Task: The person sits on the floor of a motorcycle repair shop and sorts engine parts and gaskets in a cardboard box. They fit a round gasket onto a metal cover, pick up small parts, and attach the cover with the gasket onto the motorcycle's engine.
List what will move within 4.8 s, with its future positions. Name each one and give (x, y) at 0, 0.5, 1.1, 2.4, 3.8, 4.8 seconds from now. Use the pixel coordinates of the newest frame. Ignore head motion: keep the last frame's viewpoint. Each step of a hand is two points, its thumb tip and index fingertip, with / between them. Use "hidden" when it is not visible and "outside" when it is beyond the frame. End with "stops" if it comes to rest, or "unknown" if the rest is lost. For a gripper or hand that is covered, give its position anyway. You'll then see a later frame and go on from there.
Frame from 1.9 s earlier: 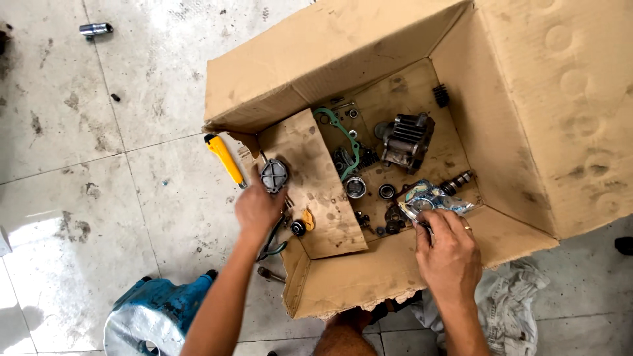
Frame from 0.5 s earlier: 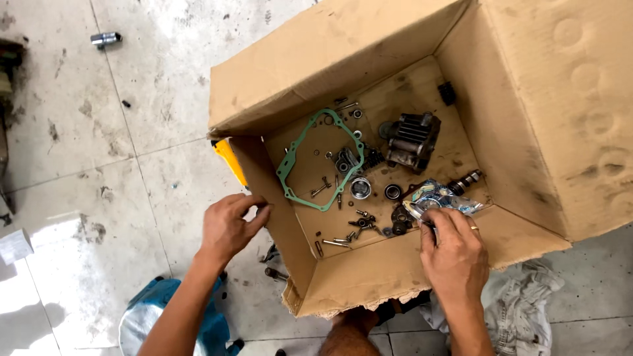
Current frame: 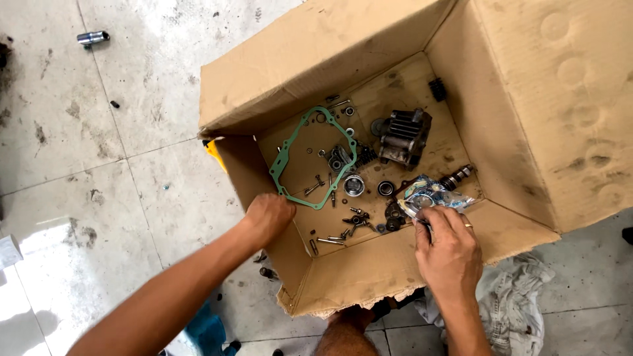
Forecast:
round metal cover with bearing and gasket: (421, 221) (426, 221) (424, 219) (492, 202) (440, 206) (435, 212)
large green gasket: (314, 158) (314, 158) (314, 158) (314, 158) (331, 177) (344, 182)
left hand: (281, 214)/(279, 215) (297, 192)/(293, 195) (311, 192)/(310, 187) (405, 204)/(395, 206) (317, 197)/(310, 194) (337, 139)/(342, 128)
right hand: (422, 225)/(424, 213) (427, 228)/(428, 217) (426, 226)/(427, 215) (493, 220)/(514, 224) (443, 217)/(453, 214) (438, 225)/(449, 218)

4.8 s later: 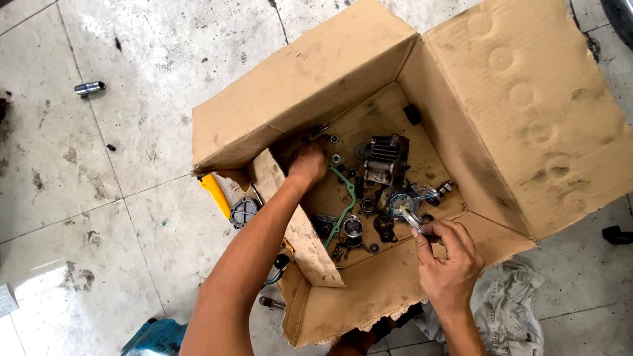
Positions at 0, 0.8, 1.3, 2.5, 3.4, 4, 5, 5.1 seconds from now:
round metal cover with bearing and gasket: (412, 222) (418, 221) (418, 219) (413, 220) (419, 220) (414, 225) (429, 228) (438, 227)
cardboard box: (364, 186) (364, 186) (364, 186) (359, 174) (364, 171) (370, 174) (365, 183) (365, 183)
green-handled pliers: (273, 277) (273, 277) (270, 274) (229, 275) stops
left hand: (322, 153)/(327, 142) (286, 203)/(299, 216) (274, 266)/(271, 259) (339, 267)/(345, 242) (297, 288)/(292, 282) (316, 247)/(319, 239) (337, 231)/(335, 227) (337, 224)/(338, 221)
right hand: (416, 234)/(426, 228) (423, 235)/(434, 231) (424, 232)/(432, 228) (420, 232)/(429, 228) (426, 232)/(433, 227) (422, 242)/(425, 233) (433, 240)/(443, 239) (440, 239)/(451, 242)

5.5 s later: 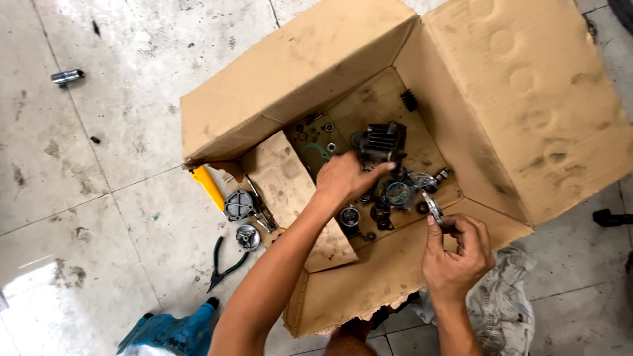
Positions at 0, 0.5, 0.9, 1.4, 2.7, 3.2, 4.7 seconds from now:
round metal cover with bearing and gasket: (432, 208) (437, 206) (462, 213) (475, 218) (408, 205) (408, 207) (421, 200)
clear plastic bag of gaskets: (405, 191) (405, 191) (405, 191) (402, 194) (413, 134) stops
finned engine cylinder block: (382, 145) (378, 106) (405, 76) (385, 91) stops
ribbed hexagonal metal cover: (239, 205) (239, 205) (239, 205) (239, 205) (239, 205) (197, 209) (182, 221)
left hand: (391, 168)/(354, 184) (385, 125)/(354, 126) (397, 88)/(391, 99) (399, 177)/(400, 174) (237, 232)/(208, 209) (212, 217)/(184, 208) (258, 240)/(227, 223)
right hand: (434, 218)/(444, 222) (438, 218)/(449, 222) (462, 225)/(475, 232) (474, 231)/(487, 238) (416, 218)/(425, 210) (415, 219)/(422, 210) (428, 210)/(438, 204)

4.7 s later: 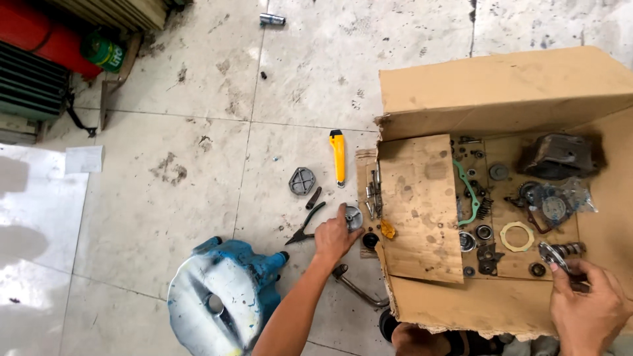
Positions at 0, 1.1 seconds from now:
round spoked metal rotor: (351, 218) (330, 225)
left hand: (360, 232)/(340, 205) (369, 241)/(375, 227)

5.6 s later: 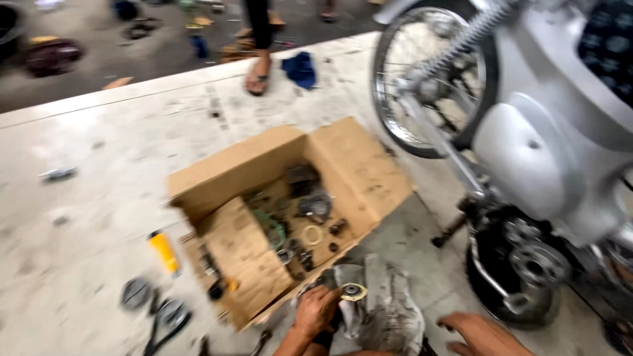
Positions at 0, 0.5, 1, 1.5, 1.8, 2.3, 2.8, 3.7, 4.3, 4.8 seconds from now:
round metal cover with bearing and gasket: (353, 292) (350, 250) (433, 264) (616, 295) (626, 290) (581, 307) (579, 308) (586, 303) stops
stained white rag: (381, 305) (388, 305) (439, 334) stops
left hand: (338, 298)/(341, 291) (338, 256)/(339, 252) (347, 214)/(345, 211) (584, 294)/(566, 280) (621, 289)/(591, 273) (579, 299)/(565, 289) (565, 302)/(560, 296) (573, 296)/(571, 290) stops
right hand: (452, 347)/(443, 320) (403, 291)/(399, 280) (441, 249)/(438, 216) outside outside (581, 323)/(583, 320) (586, 321)/(596, 321) (586, 317)/(598, 324) stops

